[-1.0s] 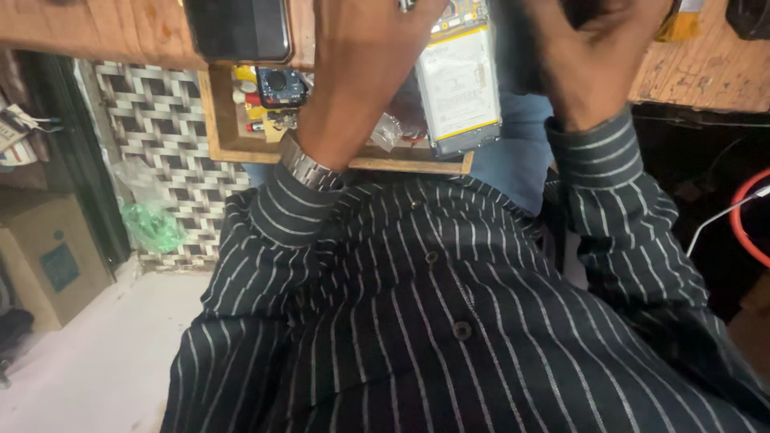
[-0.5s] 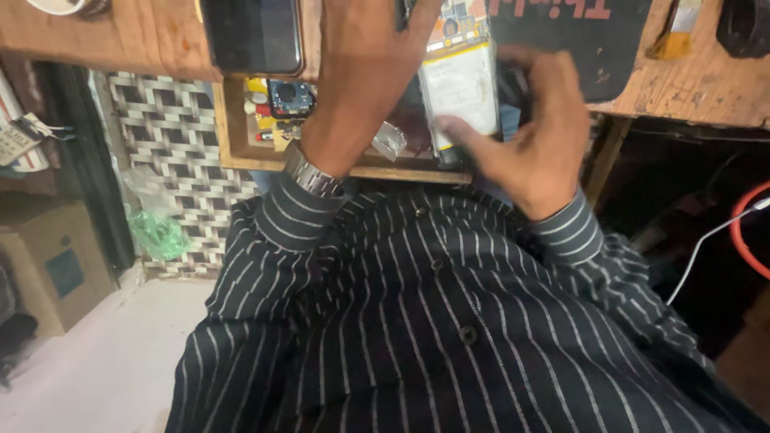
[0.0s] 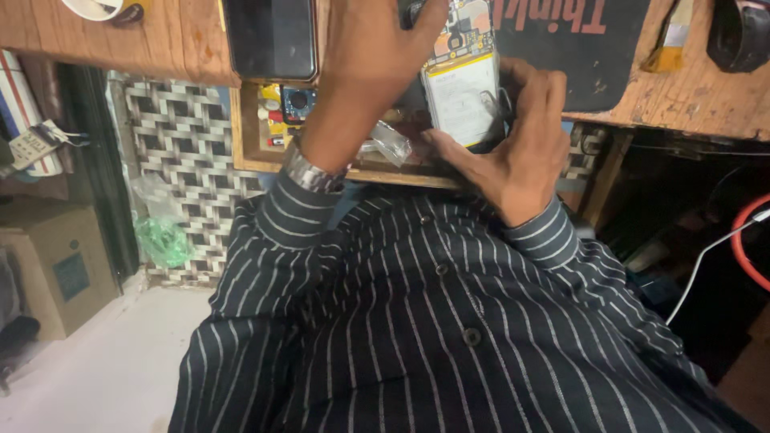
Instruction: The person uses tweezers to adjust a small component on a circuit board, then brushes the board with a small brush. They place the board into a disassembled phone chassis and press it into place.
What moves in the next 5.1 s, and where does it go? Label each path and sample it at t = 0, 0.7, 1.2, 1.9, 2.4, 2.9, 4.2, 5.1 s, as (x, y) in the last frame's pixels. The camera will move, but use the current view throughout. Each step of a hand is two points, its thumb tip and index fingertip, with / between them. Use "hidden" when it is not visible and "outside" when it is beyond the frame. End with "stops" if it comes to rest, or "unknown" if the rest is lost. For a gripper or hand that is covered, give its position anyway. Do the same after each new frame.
disassembled phone chassis with white battery and circuit board: (462, 75) (459, 71) (456, 69) (490, 53) (490, 43) (487, 33) (486, 41) (453, 66)
metal tweezers: (505, 105) (506, 102) (505, 102) (565, 61) (582, 52) hidden hidden (513, 86)
left hand: (439, 3)/(400, 24) outside/(407, 24) (421, 12)/(419, 8) (417, 28)/(423, 2) (416, 20)/outside (416, 14)/outside (417, 19)/(419, 1) (430, 11)/(410, 10)
right hand: (438, 131)/(506, 71) (438, 126)/(505, 60) (442, 131)/(501, 58) (512, 113)/(529, 14) (510, 101)/(537, 10) (452, 108)/(473, 21) (465, 114)/(485, 10) (461, 110)/(500, 52)

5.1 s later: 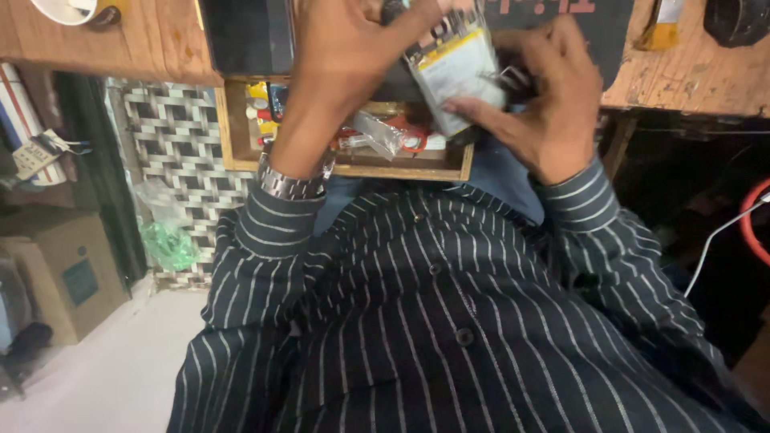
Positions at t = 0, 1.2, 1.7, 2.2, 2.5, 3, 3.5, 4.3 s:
disassembled phone chassis with white battery and circuit board: (452, 63) (446, 78) (445, 76) (444, 75) (446, 75) (447, 76) (446, 77) (453, 78)
metal tweezers: (513, 79) (547, 37) (543, 36) (542, 31) (549, 29) (549, 24) hidden hidden
right hand: (462, 105)/(499, 46) (482, 38)/(481, 24) (488, 38)/(484, 38) (491, 31)/(489, 33) (495, 30)/(493, 27) (496, 12)/(493, 10) (497, 20)/(491, 12) (507, 11)/(519, 10)

